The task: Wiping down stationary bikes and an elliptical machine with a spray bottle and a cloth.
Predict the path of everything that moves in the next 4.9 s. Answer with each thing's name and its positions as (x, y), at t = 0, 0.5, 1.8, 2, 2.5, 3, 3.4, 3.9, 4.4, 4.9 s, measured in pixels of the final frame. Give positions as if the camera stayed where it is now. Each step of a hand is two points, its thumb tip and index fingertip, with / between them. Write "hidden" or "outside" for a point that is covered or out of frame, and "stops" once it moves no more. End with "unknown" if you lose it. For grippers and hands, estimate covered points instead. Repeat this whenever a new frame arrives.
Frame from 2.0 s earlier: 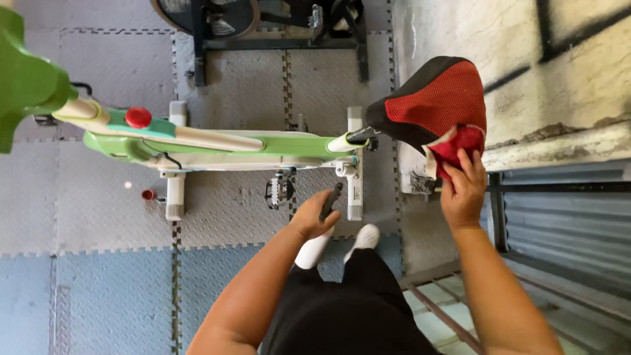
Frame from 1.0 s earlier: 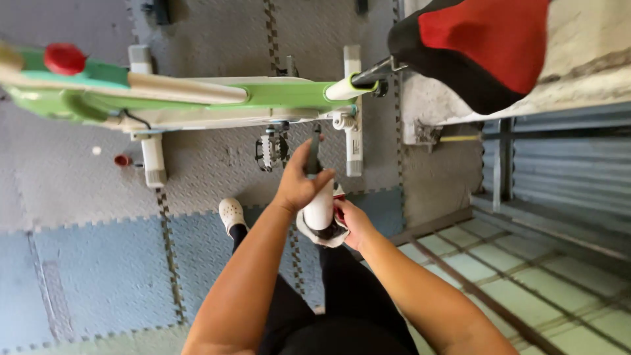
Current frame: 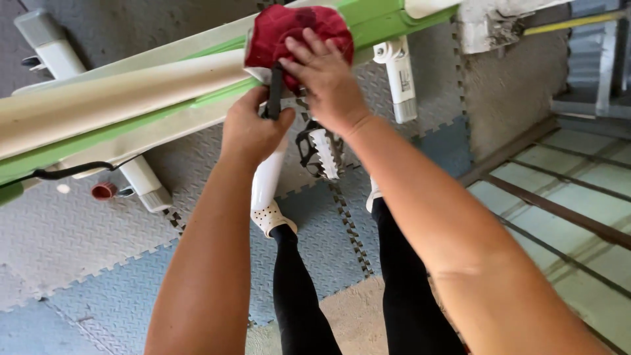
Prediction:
white spray bottle with black trigger: (269, 153) (270, 148) (251, 157) (246, 161) (250, 172) (261, 201) (280, 210) (288, 211) (329, 142) (339, 127)
red and grey cleaning cloth: (296, 41) (353, 25) (305, 29) (262, 45) (282, 48) (338, 64) (305, 128) (312, 135) outside (394, 54)
left hand: (291, 114)/(273, 91) (286, 116)/(272, 102) (270, 133)/(255, 106) (262, 133)/(249, 107) (267, 145)/(254, 118) (279, 178)/(261, 153) (293, 190)/(279, 165) (301, 190)/(287, 164) (375, 126)/(360, 98) (381, 110)/(365, 88)
right hand: (310, 74)/(286, 52) (353, 63)/(332, 45) (300, 61)/(279, 35) (263, 59)/(246, 38) (292, 90)/(272, 64) (345, 84)/(339, 70) (313, 156)/(312, 132) (328, 161)/(319, 139) (433, 5)/outside (399, 57)/(411, 42)

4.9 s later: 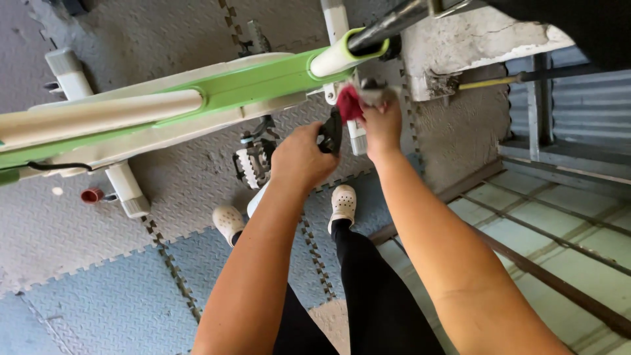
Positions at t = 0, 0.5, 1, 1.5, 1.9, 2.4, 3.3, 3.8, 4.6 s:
white spray bottle with black trigger: (301, 163) (309, 164) (277, 149) (266, 147) (283, 140) (286, 137) (225, 168) (208, 173) (203, 215)
red and grey cleaning cloth: (357, 99) (341, 101) (334, 104) (426, 46) (319, 70) (374, 45) (233, 73) (234, 77) (152, 113)
left hand: (336, 150)/(324, 130) (332, 163)/(326, 139) (306, 156)/(307, 131) (305, 144)/(307, 127) (323, 118)/(307, 110) (319, 117)/(296, 101) (235, 154)/(209, 134) (217, 161)/(193, 142) (211, 204)/(181, 186)
right hand: (360, 101)/(371, 89) (353, 100)/(365, 77) (345, 104)/(356, 96) (380, 73)/(385, 66) (307, 105)/(297, 78) (362, 59)/(363, 57) (233, 98)/(226, 69) (220, 105)/(217, 64) (149, 136)/(139, 96)

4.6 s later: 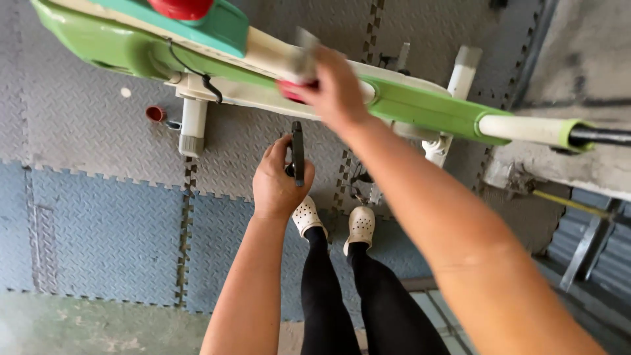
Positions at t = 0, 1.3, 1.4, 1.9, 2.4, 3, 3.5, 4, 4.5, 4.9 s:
white spray bottle with black trigger: (295, 168) (274, 198) (258, 186) (235, 105) (216, 82) (249, 97) (253, 99) (242, 95) (250, 95) (258, 101)
red and grey cleaning cloth: (301, 71) (288, 44) (302, 43) (309, 58) (307, 35) (305, 46) (357, 50) (307, 38) (307, 35) (340, 44)
left hand: (305, 162)/(290, 136) (286, 174)/(275, 151) (272, 171)/(256, 147) (252, 101)/(243, 67) (233, 76)/(230, 41) (267, 90)/(262, 67) (272, 79)/(263, 73) (258, 78)/(252, 62) (268, 89)/(263, 66) (277, 94)/(273, 73)
right hand: (286, 87)/(302, 54) (258, 80)/(273, 36) (279, 71)/(295, 41) (303, 52)/(308, 47) (295, 56)/(289, 26) (277, 62)/(278, 46) (333, 63)/(338, 40) (291, 48)/(281, 37) (294, 51)/(291, 40) (336, 46)/(339, 39)

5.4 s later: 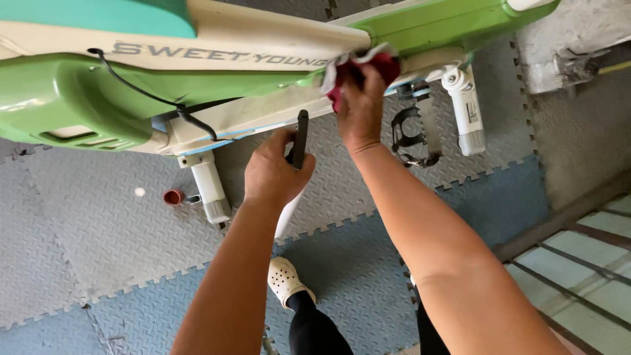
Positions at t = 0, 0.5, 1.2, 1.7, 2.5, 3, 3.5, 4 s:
white spray bottle with black trigger: (293, 176) (294, 173) (289, 177) (222, 188) (210, 199) (201, 206) (178, 190) (198, 208)
red and grey cleaning cloth: (359, 73) (323, 82) (323, 88) (167, 91) (226, 90) (182, 129) (180, 120) (198, 94)
left hand: (308, 156)/(295, 137) (311, 152)/(298, 134) (304, 152)/(288, 136) (226, 159)/(207, 140) (211, 167)/(195, 154) (211, 181)/(190, 158) (187, 179)/(179, 164) (182, 175)/(174, 155)
right hand: (346, 88)/(346, 62) (315, 94)/(307, 81) (306, 105)/(303, 100) (170, 87)/(184, 76) (231, 77)/(240, 64) (150, 99)/(163, 73) (198, 111)/(212, 94) (196, 128)/(168, 72)

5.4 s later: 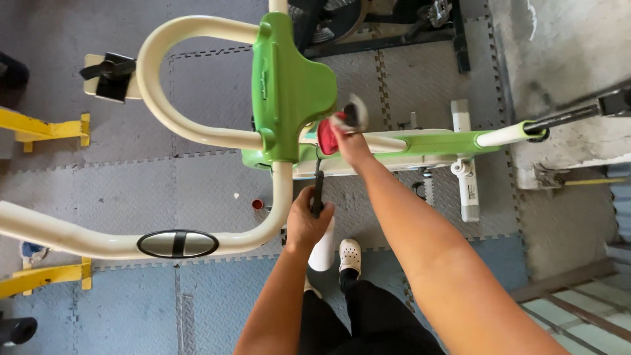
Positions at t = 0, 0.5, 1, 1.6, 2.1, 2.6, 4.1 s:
white spray bottle with black trigger: (320, 222) (305, 222) (240, 208) (197, 195) (133, 178) (39, 52) outside
red and grey cleaning cloth: (343, 123) (319, 168) (315, 116) (268, 179) (175, 177) (112, 65) outside
left hand: (331, 204)/(320, 190) (316, 199)/(308, 185) (256, 196)/(258, 176) (213, 186)/(219, 163) (150, 168)/(157, 141) (52, 46)/(64, 18) outside
right hand: (332, 126)/(335, 121) (329, 154)/(327, 153) (338, 111)/(348, 105) (270, 180)/(284, 164) (173, 191)/(189, 161) (111, 66)/(120, 47) outside

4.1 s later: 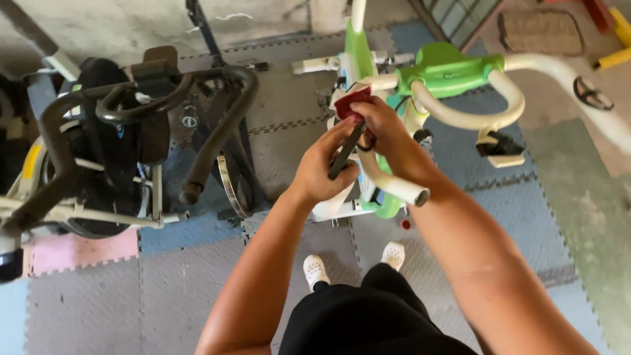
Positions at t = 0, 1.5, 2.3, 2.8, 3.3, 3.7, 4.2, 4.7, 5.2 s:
white spray bottle with black trigger: (337, 176) (344, 156) (344, 160) (320, 182) (322, 194) (342, 195) (373, 182) (391, 199) (394, 212)
red and grey cleaning cloth: (352, 103) (376, 120) (357, 67) (345, 106) (352, 118) (400, 162) (399, 141) (394, 148) (399, 148)
left hand: (351, 164)/(352, 124) (355, 162)/(361, 124) (356, 164)/(365, 123) (330, 182)/(334, 153) (332, 191)/(335, 162) (354, 193)/(356, 162) (384, 178)/(376, 134) (403, 189)/(391, 138) (410, 204)/(401, 169)
right hand: (355, 102)/(348, 99) (375, 101)/(369, 101) (356, 58)/(369, 81) (350, 119)/(338, 115) (356, 146)/(359, 153) (416, 157)/(405, 151) (393, 140)/(400, 131) (435, 122)/(406, 118) (408, 123)/(384, 127)

